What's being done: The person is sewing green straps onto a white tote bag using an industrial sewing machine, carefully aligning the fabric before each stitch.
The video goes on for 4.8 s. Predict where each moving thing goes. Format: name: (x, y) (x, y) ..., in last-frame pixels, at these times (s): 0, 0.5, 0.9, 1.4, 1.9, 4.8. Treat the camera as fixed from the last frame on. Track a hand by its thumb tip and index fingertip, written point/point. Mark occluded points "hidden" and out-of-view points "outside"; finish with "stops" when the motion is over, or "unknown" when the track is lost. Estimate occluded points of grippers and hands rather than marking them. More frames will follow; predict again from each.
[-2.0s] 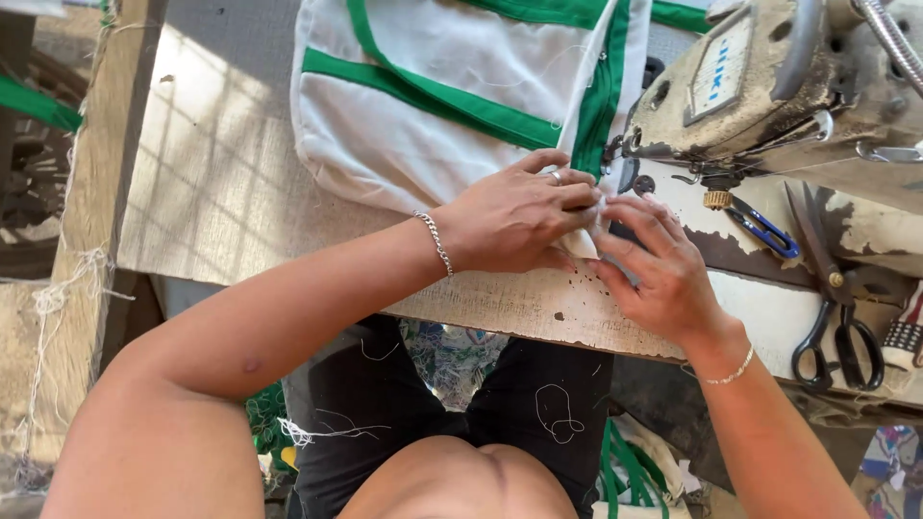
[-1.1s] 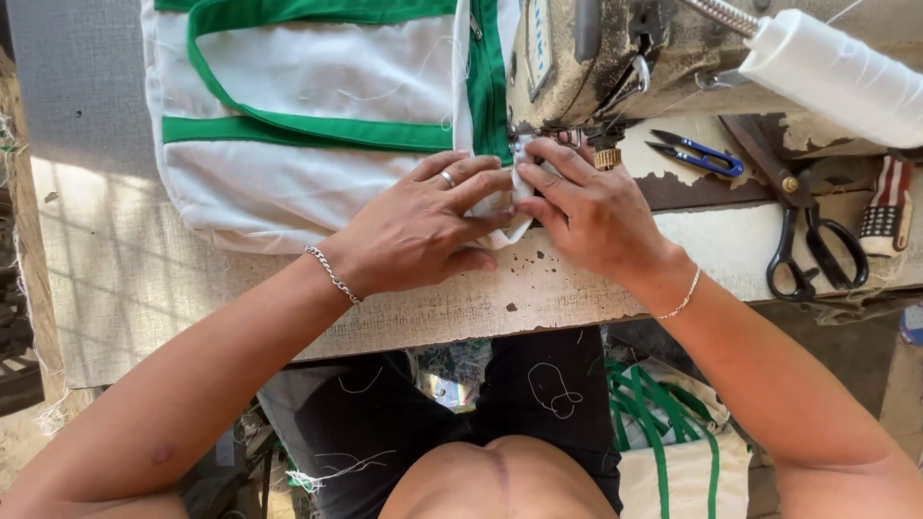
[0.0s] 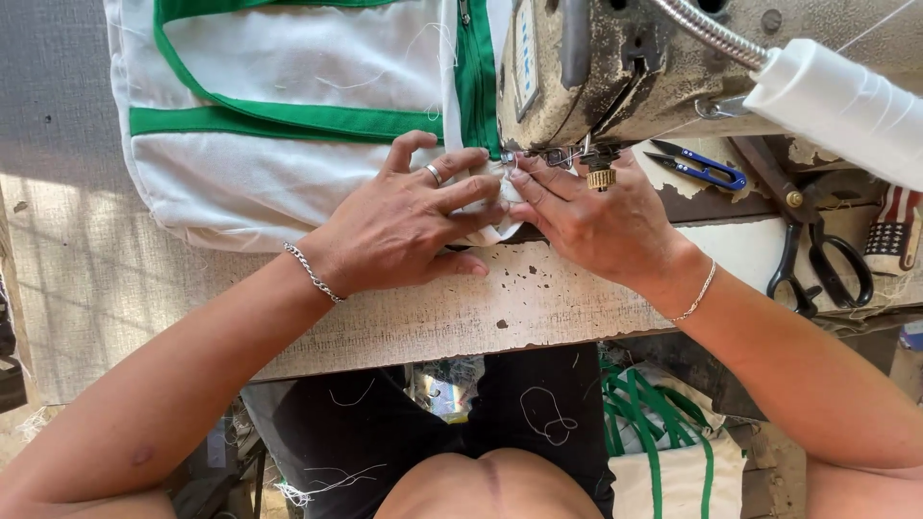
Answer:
white tote bag with green straps: (310, 94) (303, 90) (309, 95) (311, 94) (308, 90) (226, 40)
left hand: (485, 270)/(510, 212) (494, 267)/(505, 206) (498, 226)/(502, 215) (493, 224)/(507, 228) (503, 220)/(509, 212) (449, 192)/(452, 175)
right hand: (514, 204)/(511, 167) (520, 203)/(516, 156) (533, 189)/(514, 164) (534, 185)/(519, 167) (544, 170)/(556, 188) unknown

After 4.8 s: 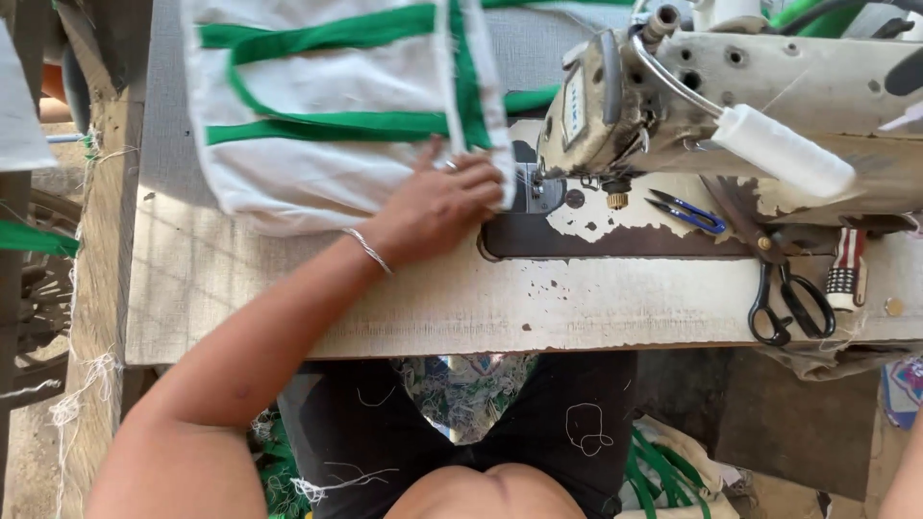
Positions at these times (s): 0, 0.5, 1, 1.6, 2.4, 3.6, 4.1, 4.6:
white tote bag with green straps: (346, 94) (239, 204) (224, 212) (233, 234) (178, 342) (408, 257) (413, 256) (418, 238)
left hand: (492, 218)/(496, 205) (408, 331)/(384, 317) (381, 359)/(399, 329) (407, 227)/(393, 144) (331, 357)/(332, 248) (553, 257)/(553, 156) (552, 257)/(546, 160) (544, 296)/(544, 235)

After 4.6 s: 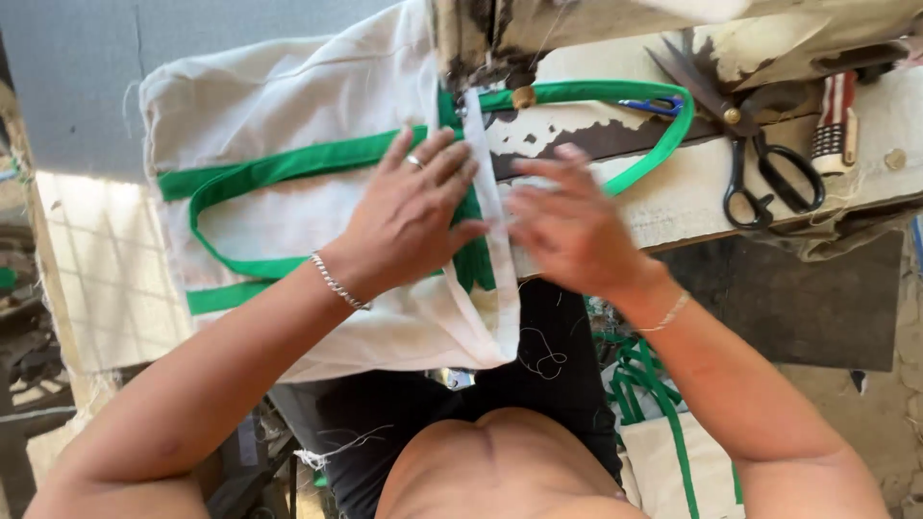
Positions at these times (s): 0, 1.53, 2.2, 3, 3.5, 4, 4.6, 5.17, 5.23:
white tote bag with green straps: (332, 195) (323, 196) (324, 169) (316, 166) (298, 164) (213, 228) (212, 239) (189, 222) (197, 216)
left hand: (485, 231)/(472, 165) (472, 239)/(477, 200) (473, 208)/(478, 174) (460, 199)/(471, 164) (440, 205)/(455, 167) (381, 277)/(374, 226) (379, 224)/(362, 207) (354, 200)/(354, 195) (366, 199)/(366, 191)
right hand: (521, 217)/(521, 204) (487, 249)/(483, 202) (751, 96)/(770, 98) unknown

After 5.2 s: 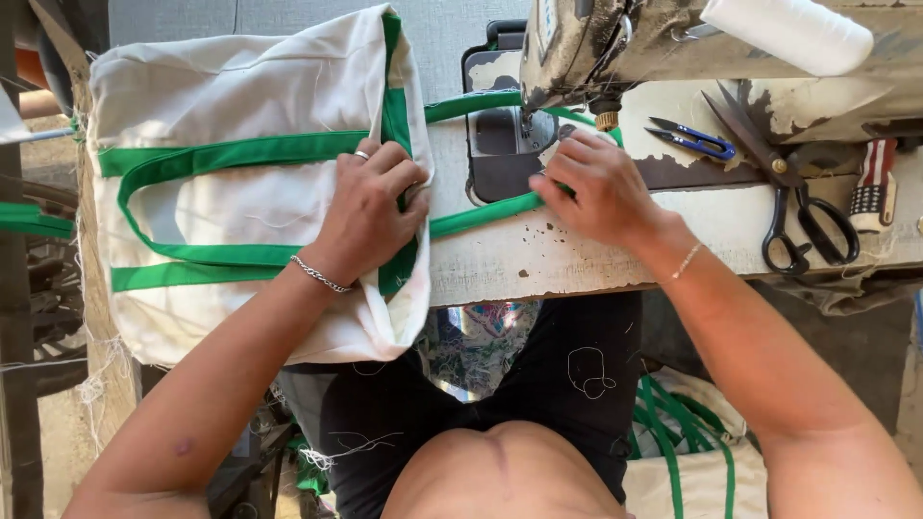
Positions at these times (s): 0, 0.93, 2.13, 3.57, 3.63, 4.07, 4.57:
white tote bag with green straps: (263, 187) hidden (332, 208) (312, 207) (305, 210) stops
blue thread snips: (694, 140) (694, 140) (694, 140) (322, 303) (319, 300) (378, 336) (419, 353)
right hand: (531, 177)/(556, 189) (428, 253)/(423, 177) (500, 257)/(496, 257) (309, 322)/(313, 295) (307, 320)/(313, 295) (323, 358)/(342, 329) (366, 390)/(366, 369)

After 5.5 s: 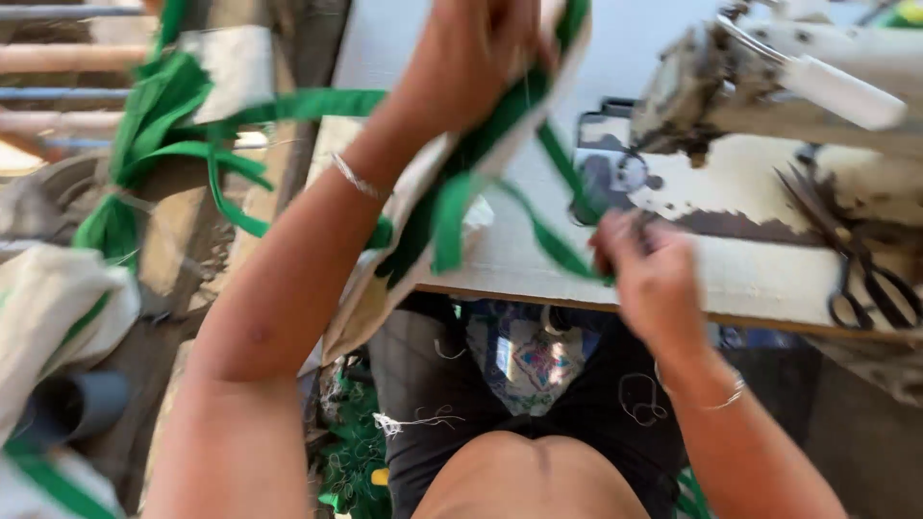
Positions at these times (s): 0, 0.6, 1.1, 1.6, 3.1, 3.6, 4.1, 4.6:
white tote bag with green straps: (440, 187) (512, 190) (537, 196) (537, 196) (429, 209) (501, 192) (539, 187) (537, 187)
blue thread snips: (639, 231) (584, 254) (601, 313) outside (426, 295) (547, 223) (577, 317) (600, 304)
right hand: (615, 218)/(605, 255) (570, 272)/(576, 257) (567, 321)/(592, 301) outside (414, 301)/(416, 251) (534, 218)/(544, 221) (540, 314)/(545, 317) (562, 301)/(564, 300)

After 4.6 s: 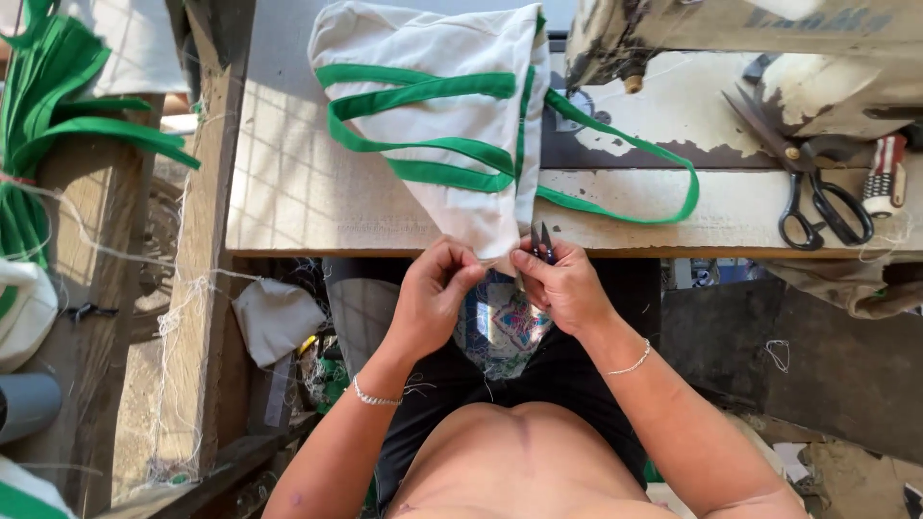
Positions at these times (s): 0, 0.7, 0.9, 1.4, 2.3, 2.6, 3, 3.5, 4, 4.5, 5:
white tote bag with green straps: (440, 115) (464, 107) (457, 94) (448, 99) (459, 103) (458, 107) (452, 106) (439, 125) (404, 118) (412, 106) (327, 125)
blue thread snips: (542, 245) (515, 272) (546, 252) (543, 257) (547, 251) (549, 261) (526, 269) (518, 274) (550, 244) (498, 259) (666, 149)
left hand: (483, 266)/(480, 271) (503, 277)/(493, 286) (498, 275)/(488, 283) (482, 241)/(488, 250) (480, 260)/(487, 273) (501, 253)/(500, 253) (490, 252)/(494, 260) (488, 254)/(490, 263) (469, 267)/(473, 284) (497, 296)/(458, 246) (260, 257)/(256, 226)
right hand: (513, 250)/(514, 248) (529, 269)/(532, 262) (528, 259)/(530, 251) (517, 265)/(515, 261) (518, 258)/(511, 256) (520, 264)/(518, 261) (524, 276)/(534, 252) (523, 280)/(524, 257) (518, 256)/(525, 256) (471, 267)/(462, 252) (653, 161)/(671, 143)

